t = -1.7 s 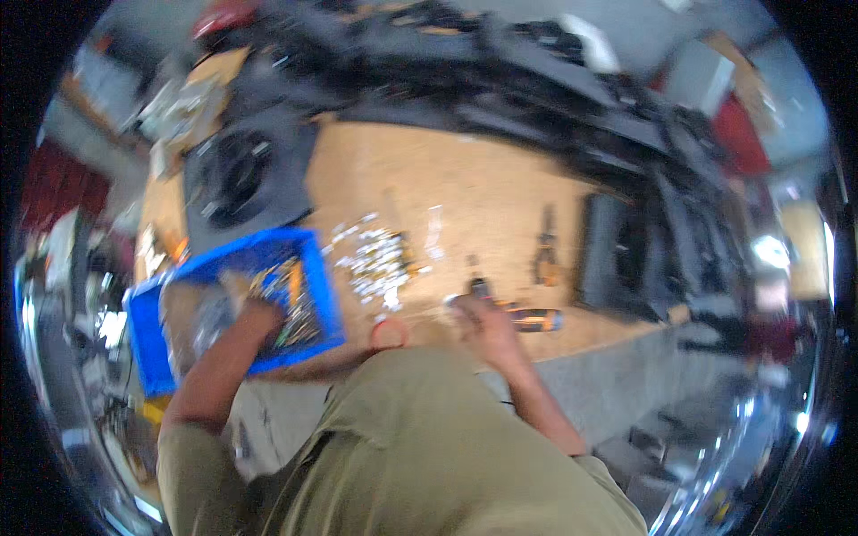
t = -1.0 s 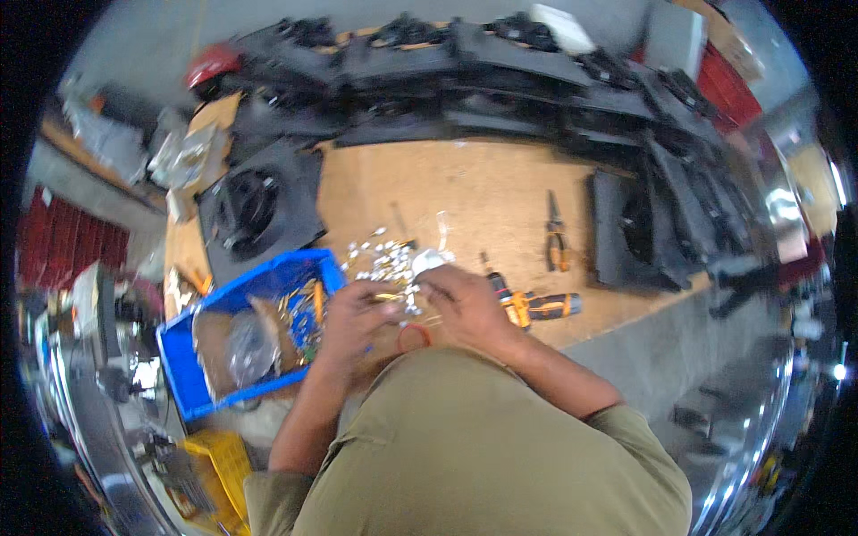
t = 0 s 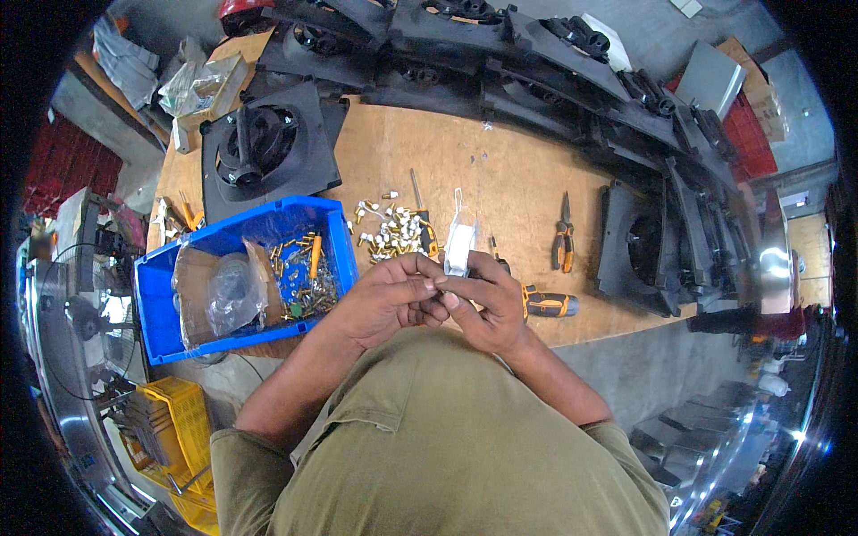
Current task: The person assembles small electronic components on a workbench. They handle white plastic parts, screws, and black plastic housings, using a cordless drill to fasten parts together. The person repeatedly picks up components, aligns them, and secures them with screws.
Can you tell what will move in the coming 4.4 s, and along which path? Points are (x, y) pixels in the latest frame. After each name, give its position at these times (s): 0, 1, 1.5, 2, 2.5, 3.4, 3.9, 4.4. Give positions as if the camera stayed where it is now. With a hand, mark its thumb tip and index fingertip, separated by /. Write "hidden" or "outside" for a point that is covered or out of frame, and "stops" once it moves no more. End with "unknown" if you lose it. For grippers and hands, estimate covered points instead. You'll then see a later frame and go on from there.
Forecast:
white thread-seal tape roll: (460, 248) (449, 255) (446, 275) (464, 307) (476, 275) (437, 288) (474, 286) (456, 259)
small brass fitting: (440, 283) (444, 296) (423, 275) (419, 252) (451, 294) (414, 251) (453, 294) (448, 300)
left hand: (430, 283)/(440, 276) (442, 303)/(433, 287) (419, 277)/(410, 268) (415, 256)/(405, 247) (446, 304)/(436, 294) (413, 265)/(397, 253) (443, 298)/(436, 291) (442, 311)/(430, 304)
right hand: (447, 299)/(440, 281) (456, 317)/(458, 247) (443, 316)/(446, 287) (456, 341)/(464, 321) (492, 293)/(461, 284) (454, 341)/(430, 293) (505, 319)/(454, 284) (473, 296)/(436, 258)

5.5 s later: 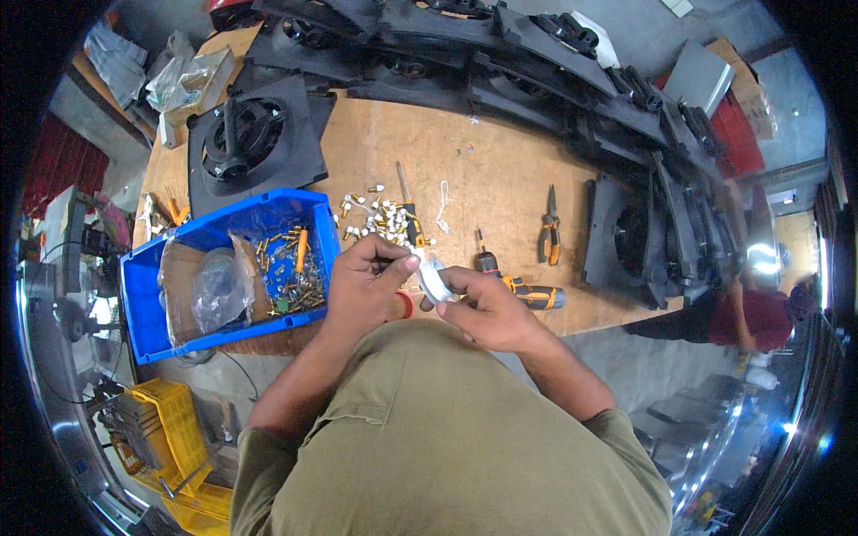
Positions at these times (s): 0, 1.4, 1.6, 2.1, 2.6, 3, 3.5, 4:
white thread-seal tape roll: (434, 281) (433, 257) (440, 256) (419, 260) (428, 265) (313, 264) (397, 293) (296, 265)
small brass fitting: (416, 255) (418, 276) (420, 277) (337, 268) (274, 260) (253, 241) hidden hidden
left hand: (413, 260)/(406, 256) (413, 286)/(414, 259) (419, 288)/(421, 260) (359, 242)/(350, 227) (279, 262)/(272, 256) (256, 244)/(255, 239) (369, 249)/(365, 222) (183, 338)/(156, 344)
right hand: (438, 305)/(426, 291) (427, 287)/(429, 269) (431, 279)/(432, 260) (416, 290)/(423, 278) (434, 283)/(427, 266) (324, 276)/(309, 261) (398, 305)/(394, 291) (309, 283)/(302, 264)

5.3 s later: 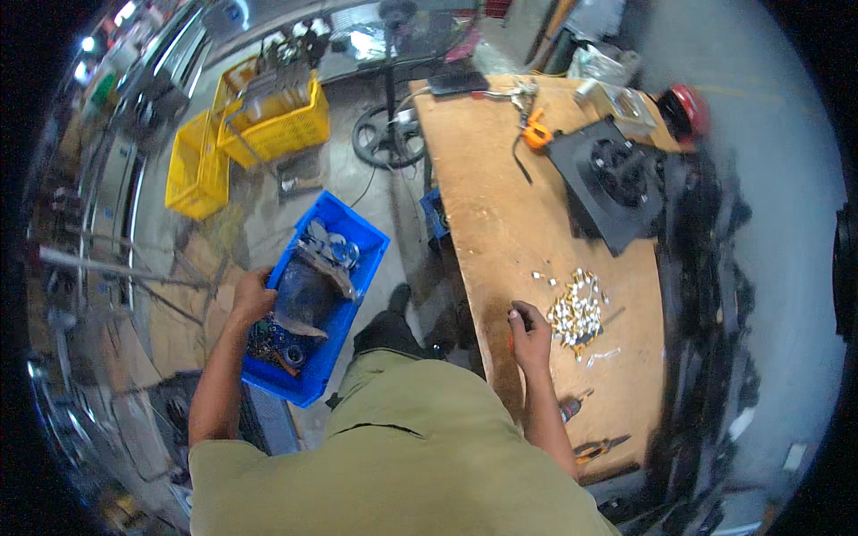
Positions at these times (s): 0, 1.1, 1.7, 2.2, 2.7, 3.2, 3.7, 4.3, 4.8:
white thread-seal tape roll: (292, 355) (355, 187) (459, 209) (492, 185) stops
blue plastic bin: (311, 299) (410, 194) (460, 188) (472, 193) (507, 196) stops
clear plastic bag: (306, 297) (394, 182) (456, 187) (482, 181) stops
black square burner housing: (610, 181) (610, 181) (610, 181) (610, 181) (610, 181) (609, 182) (617, 191) (629, 285) (619, 372)
round metal disc with holes: hidden hidden hidden hidden hidden (552, 344) (545, 366) (543, 379) (554, 401)
round metal disc with holes: hidden hidden hidden hidden hidden (538, 351) (530, 370) (526, 380) (531, 410)
left hand: (272, 293)/(277, 273) (361, 155)/(389, 145) (439, 150)/(463, 137) (449, 146)/(468, 125) (552, 141)/(561, 130) (609, 188)/(612, 172) (607, 182)/(613, 166) (637, 266)/(648, 259) (629, 367)/(637, 355)
right hand: (512, 314)/(513, 306) (475, 207)/(483, 201) (536, 197)/(545, 190) (518, 208)/(516, 207) (558, 195)/(561, 184) (553, 349)/(560, 343) (543, 377)/(552, 373) (540, 384)/(548, 381) (556, 407)/(558, 402)

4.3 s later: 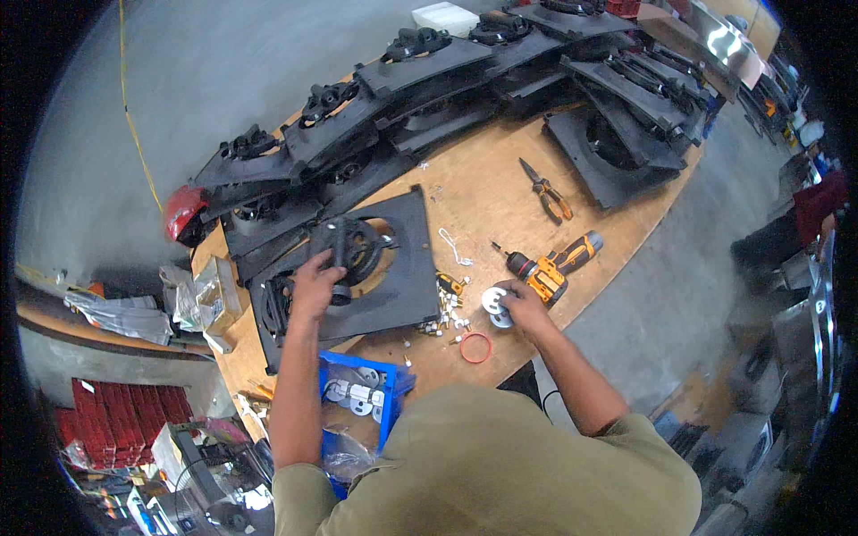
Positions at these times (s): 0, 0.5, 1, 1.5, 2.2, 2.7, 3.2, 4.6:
blue plastic bin: (355, 422) (355, 422) (355, 422) (355, 422) (337, 431) stops
clear plastic bag: (349, 456) (349, 456) (349, 456) (349, 456) (334, 461) (329, 457) (336, 479) hidden
black square burner housing: (365, 261) (454, 211) (461, 195) (453, 198) stops
round metal disc with holes: (493, 299) (521, 284) (489, 213) (478, 207) (478, 211) (467, 220) stops
round metal disc with holes: (501, 316) (540, 302) (504, 236) (497, 230) (495, 235) (494, 238) (508, 230) (505, 285)
large grey ring-shaped roll: hidden hidden hidden hidden hidden hidden (360, 423) (336, 486)
left hand: (342, 270)/(330, 250) (446, 209)/(429, 200) (457, 213)/(447, 203) (398, 345)/(384, 334) (369, 423)/(328, 424) (351, 397)/(312, 411) (336, 502)/(328, 500) (324, 483)/(315, 486)
right hand: (499, 302)/(494, 290) (516, 289)/(511, 283) (474, 227)/(484, 216) (475, 224)/(483, 201) (483, 224)/(482, 202) (480, 209)/(491, 189) (498, 198)/(506, 181) (492, 267)/(491, 261)

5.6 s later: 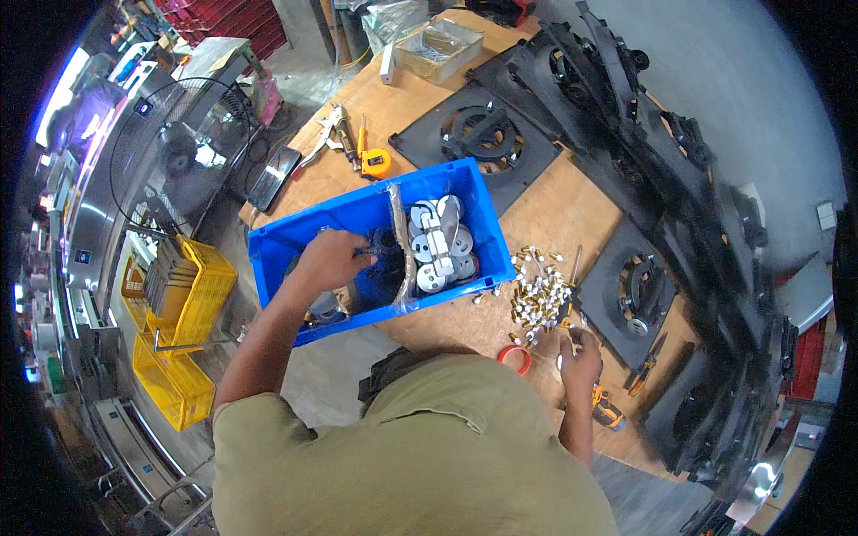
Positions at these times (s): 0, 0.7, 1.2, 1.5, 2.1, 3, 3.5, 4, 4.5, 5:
small brass fitting: hidden hidden hidden hidden hidden hidden hidden (574, 352) (605, 361) (595, 380)
small metal nuts: (371, 253) (396, 290) (374, 276) (403, 274) (416, 287) (514, 338) (542, 376) (579, 360) hidden hidden
left hand: (374, 264)/(357, 258) (398, 303)/(378, 296) (386, 285)/(369, 282) (404, 292)/(399, 276) (408, 272)/(412, 299) (477, 329)/(480, 310) (495, 335)/(502, 325) (570, 362)/(573, 345) (597, 361)/(610, 354) (553, 369)/(560, 344)
right hand: (564, 338)/(572, 330) (401, 292)/(404, 281) (417, 270)/(413, 266) (404, 271)/(406, 275) (423, 294)/(425, 279) (521, 344)/(519, 336) (540, 382)/(541, 375) (584, 368)/(580, 358) (617, 368)/(605, 348) (596, 382)/(598, 368)

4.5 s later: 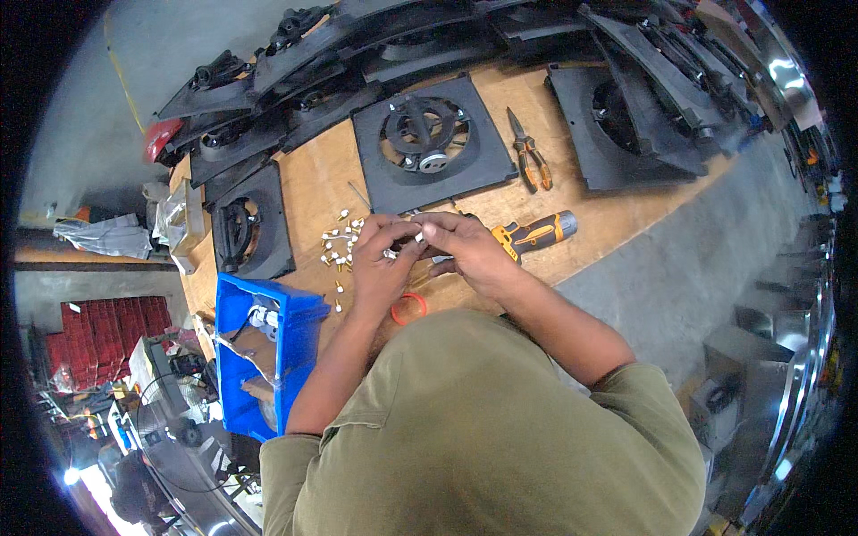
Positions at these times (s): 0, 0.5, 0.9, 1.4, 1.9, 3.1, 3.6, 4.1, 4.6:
small brass fitting: (420, 237) (481, 234) (465, 231) (444, 191) (434, 175) stops
left hand: (419, 244)/(415, 227) (456, 267)/(436, 245) (445, 244)/(428, 224) (432, 243)/(431, 225) (434, 150)/(415, 147) (446, 162)/(425, 156) (449, 158)/(426, 150) (451, 156)/(427, 136) (451, 154)/(429, 156)
right hand: (425, 232)/(413, 227) (479, 238)/(473, 223) (463, 235)/(462, 223) (436, 198)/(447, 181) (429, 185)/(440, 173) (430, 189)/(434, 181) (435, 185)/(439, 179) stops

